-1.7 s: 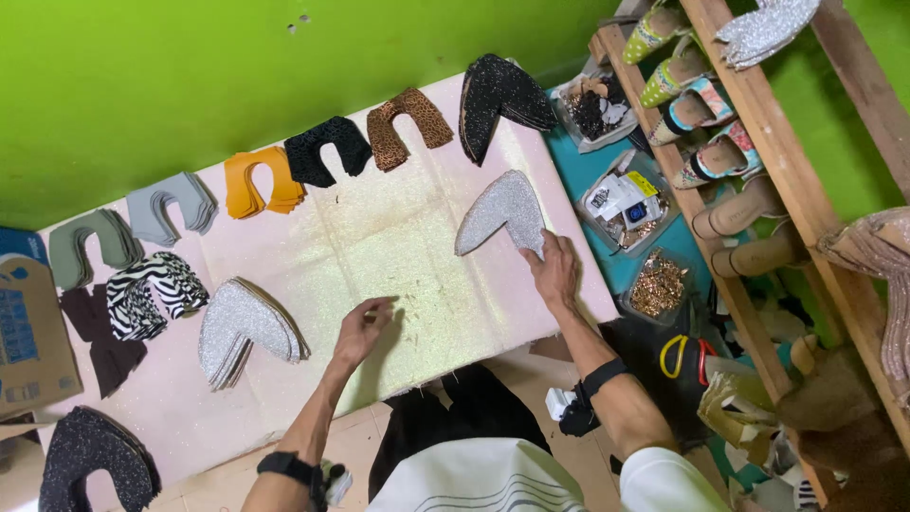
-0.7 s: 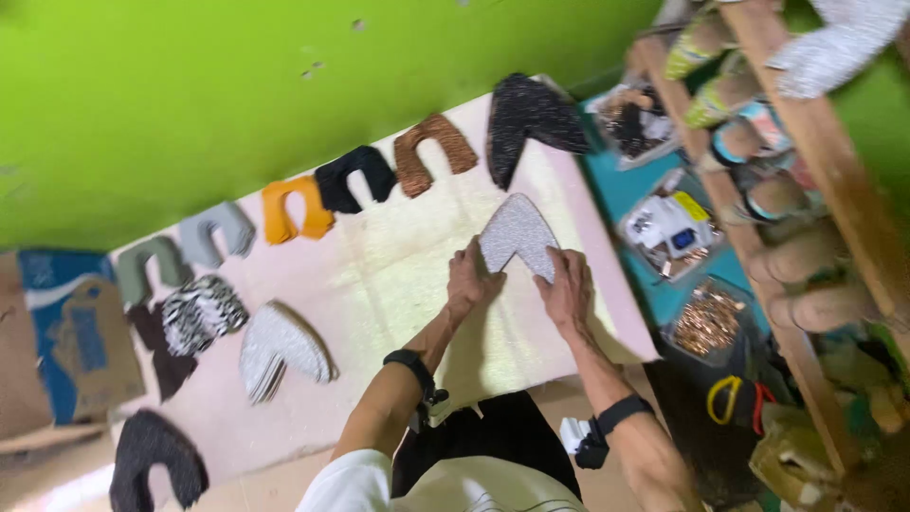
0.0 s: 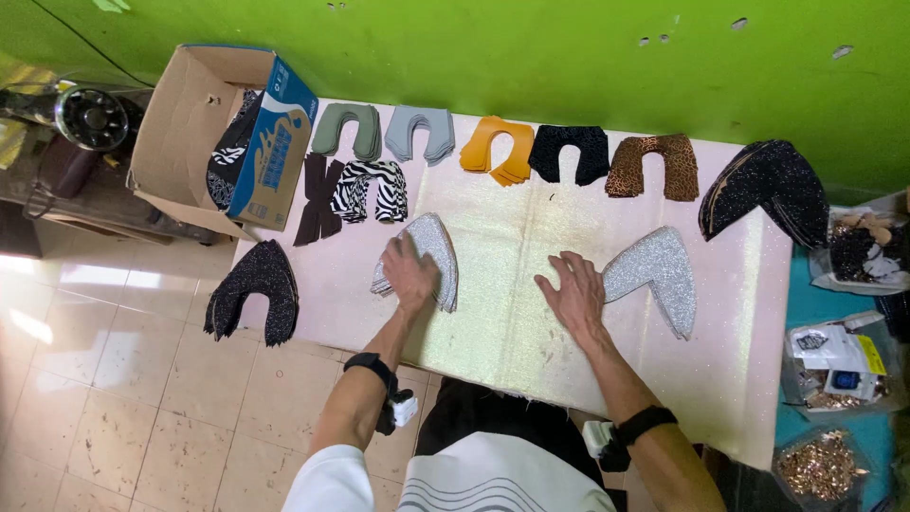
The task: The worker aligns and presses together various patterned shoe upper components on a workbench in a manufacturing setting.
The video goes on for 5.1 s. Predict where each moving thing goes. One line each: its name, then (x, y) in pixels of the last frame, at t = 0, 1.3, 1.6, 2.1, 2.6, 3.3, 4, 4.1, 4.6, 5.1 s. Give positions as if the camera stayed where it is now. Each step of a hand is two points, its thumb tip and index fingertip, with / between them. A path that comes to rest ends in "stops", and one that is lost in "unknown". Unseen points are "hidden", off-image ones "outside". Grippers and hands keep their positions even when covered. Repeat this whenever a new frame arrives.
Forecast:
silver glitter shoe upper: (427, 249) (473, 229) (587, 247) (649, 251) (655, 254) (655, 254) (629, 244) (652, 235) (654, 247) (657, 248)
silver glitter shoe upper: hidden hidden (419, 231) (417, 245) (461, 252) (508, 280) stops
left hand: (428, 257)/(403, 232) (440, 220)/(458, 222) (426, 231)/(425, 218) (391, 249)/(379, 243) (429, 251)/(429, 250) (473, 283)/(474, 274) (478, 302)/(473, 266) (475, 312)/(476, 265) stops
right hand: (538, 281)/(553, 261) (502, 245)/(497, 249) (612, 272)/(621, 271) (652, 277)/(686, 262) (519, 266)/(516, 263) (535, 297)/(538, 285) (652, 271)/(654, 263) (676, 262)/(674, 254) (628, 301)/(671, 282) (664, 295)/(672, 279)

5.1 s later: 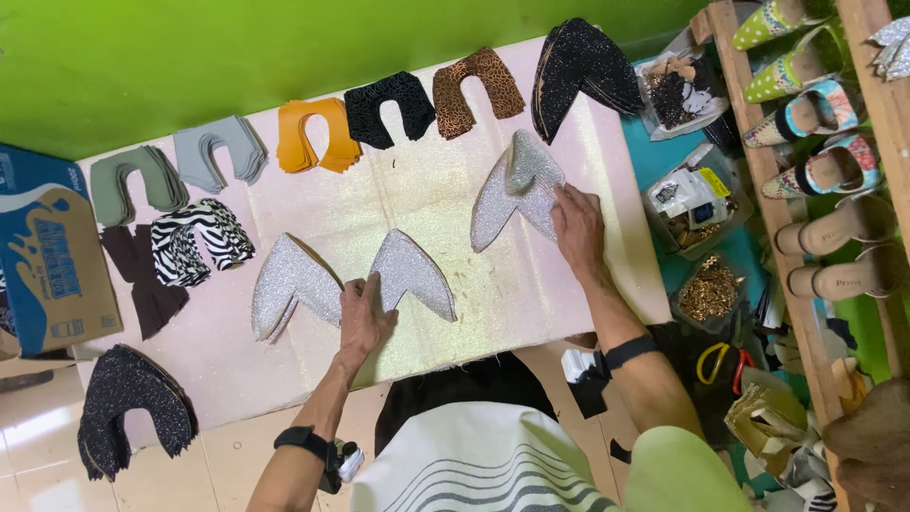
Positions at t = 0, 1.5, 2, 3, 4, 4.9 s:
silver glitter shoe upper: (526, 171) (524, 173) (418, 249) (468, 173) (347, 208) (347, 208)
silver glitter shoe upper: (404, 265) (405, 267) (424, 270) (424, 270) (441, 273) (435, 311)
left hand: (395, 317)/(374, 275) (376, 295)/(368, 291) (376, 274)/(375, 276) (426, 199)/(426, 200) (435, 269)/(430, 260) (407, 296)/(412, 284)
right hand: (554, 209)/(554, 190) (554, 201)/(556, 190) (448, 260)/(448, 245) (513, 227)/(507, 216) (477, 223)/(480, 242) (415, 288)/(415, 279)

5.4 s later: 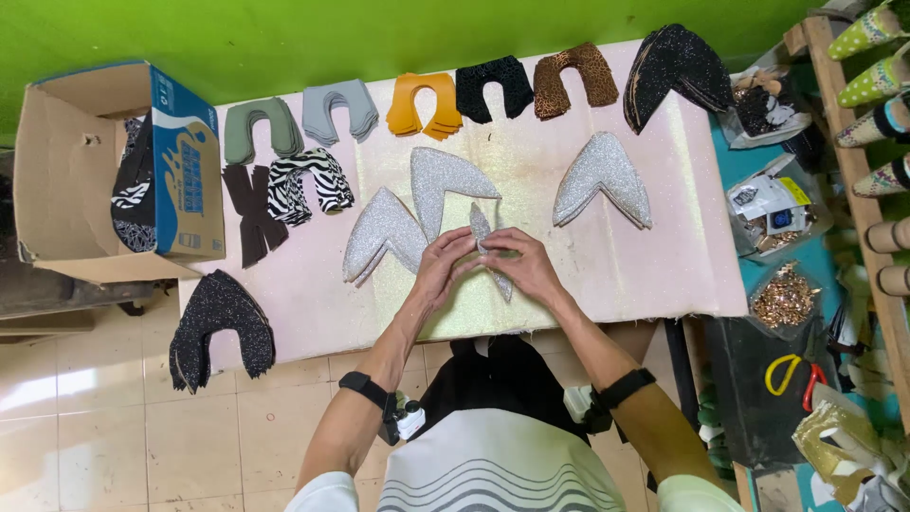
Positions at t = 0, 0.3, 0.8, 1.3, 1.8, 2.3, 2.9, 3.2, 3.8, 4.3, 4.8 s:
silver glitter shoe upper: (488, 253) (474, 260) (467, 272) (468, 261) (474, 258) (478, 260) (492, 277) (497, 299) (495, 281) (512, 276) (519, 287)
tan lining piece: hidden hidden hidden hidden hidden hidden (473, 268) (482, 270) (470, 304) (508, 303) (517, 306)
left hand: (468, 241)/(471, 232) (464, 258)/(465, 235) (444, 245)/(452, 243) (461, 257)/(465, 243) (469, 255)/(471, 239) (463, 260)/(467, 242) (464, 284)/(469, 261) (483, 283)/(480, 275) (454, 269)/(463, 274) (489, 303)/(500, 283) (499, 298)/(501, 276)
right hand: (482, 264)/(481, 246) (476, 263)/(470, 252) (464, 278)/(461, 256) (468, 269)/(465, 265) (473, 266)/(472, 259) (472, 262)/(473, 265) (511, 251)/(513, 241) (490, 260)/(489, 259) (506, 286)/(511, 285) (508, 281)/(498, 268) (504, 282)/(500, 278)

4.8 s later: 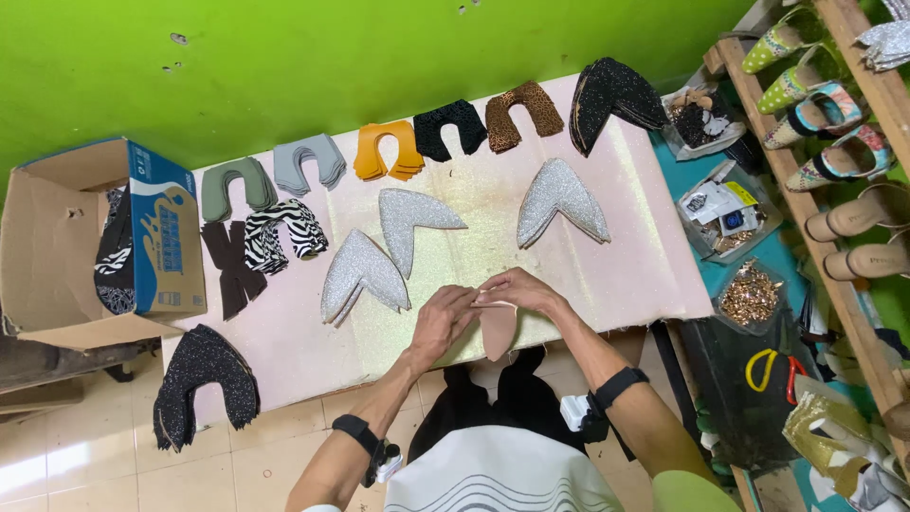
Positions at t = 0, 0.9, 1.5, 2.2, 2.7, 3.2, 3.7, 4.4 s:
silver glitter shoe upper: (496, 303) (494, 278) (485, 277) (483, 277) (480, 279) (480, 278) (478, 279) hidden
tan lining piece: (496, 321) (496, 300) (487, 299) (487, 294) (487, 295) (489, 293) stops
left hand: (476, 315)/(477, 293) (478, 287)/(475, 287) (463, 304)/(463, 286) (465, 296)/(464, 285) (466, 294)/(463, 288) (465, 300)/(459, 290) stops
right hand: (482, 299)/(480, 296) (509, 269)/(513, 254) (481, 308)/(483, 304) (471, 304)/(480, 301) (470, 307)/(483, 302) (466, 306)/(474, 306) (464, 310)/(474, 305) (465, 313)/(477, 310)

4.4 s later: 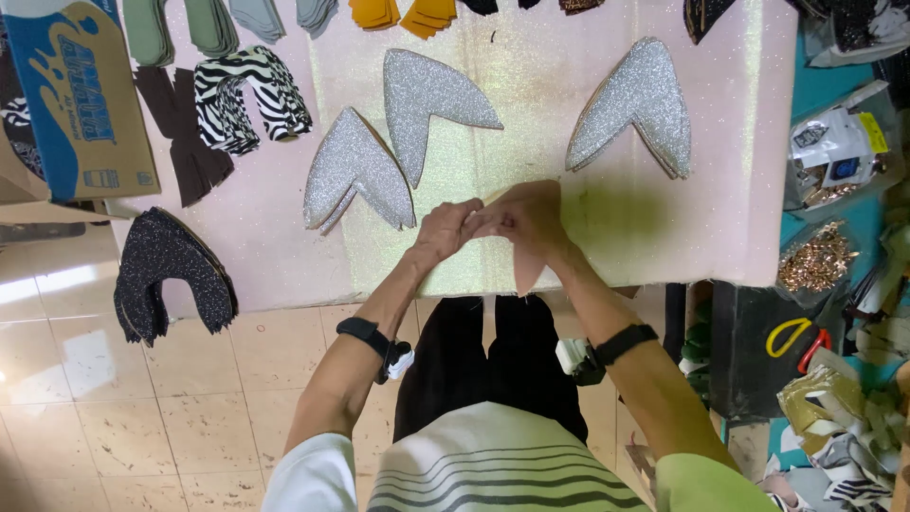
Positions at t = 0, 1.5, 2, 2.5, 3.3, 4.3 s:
tan lining piece: (530, 213) (543, 211) stops
left hand: (487, 219)/(482, 207) (487, 214)/(480, 209) (475, 220)/(472, 219) (475, 220)/(471, 218) (480, 222)/(469, 219) (462, 230)/(446, 222)
right hand: (489, 231)/(504, 227) (485, 228)/(496, 224) (487, 229)/(492, 224) (483, 230)/(485, 225) (472, 233)/(484, 227) (471, 223)/(478, 222)

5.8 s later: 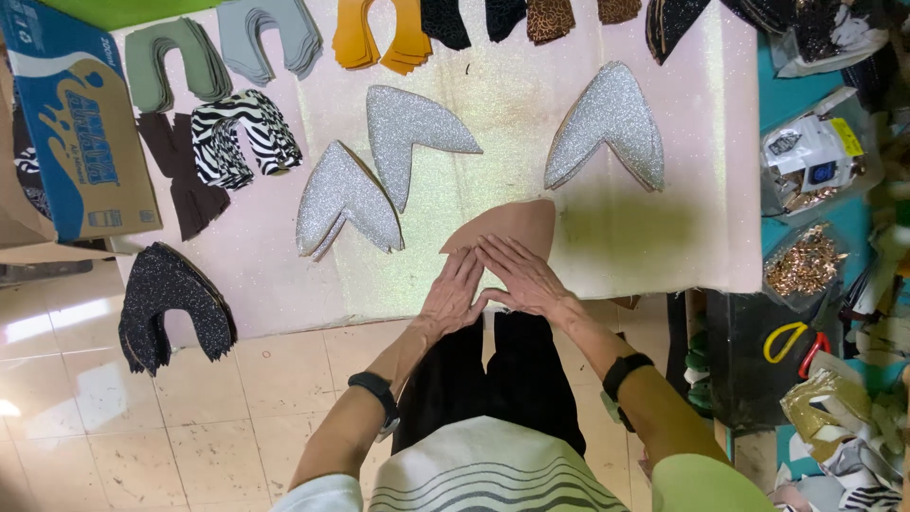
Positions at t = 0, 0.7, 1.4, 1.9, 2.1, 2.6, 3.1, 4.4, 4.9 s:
tan lining piece: (518, 230) (518, 228) (517, 231) (507, 241) (528, 231) (529, 223) (518, 218) (529, 230) (495, 220)
left hand: (485, 297)/(479, 255) (496, 283)/(482, 243) (523, 280)/(524, 246) (523, 281)/(526, 247) (528, 282)/(525, 239) (523, 281)/(486, 228) (491, 284)/(456, 237) (493, 285)/(460, 238) (483, 285)/(484, 248)
right hand: (481, 298)/(479, 248) (505, 283)/(504, 247) (541, 224)/(547, 197) (533, 252)/(532, 248) (554, 231)/(557, 206) (530, 250)/(539, 205) (495, 272)/(506, 215) (527, 252)/(542, 213) (521, 245)/(506, 213)

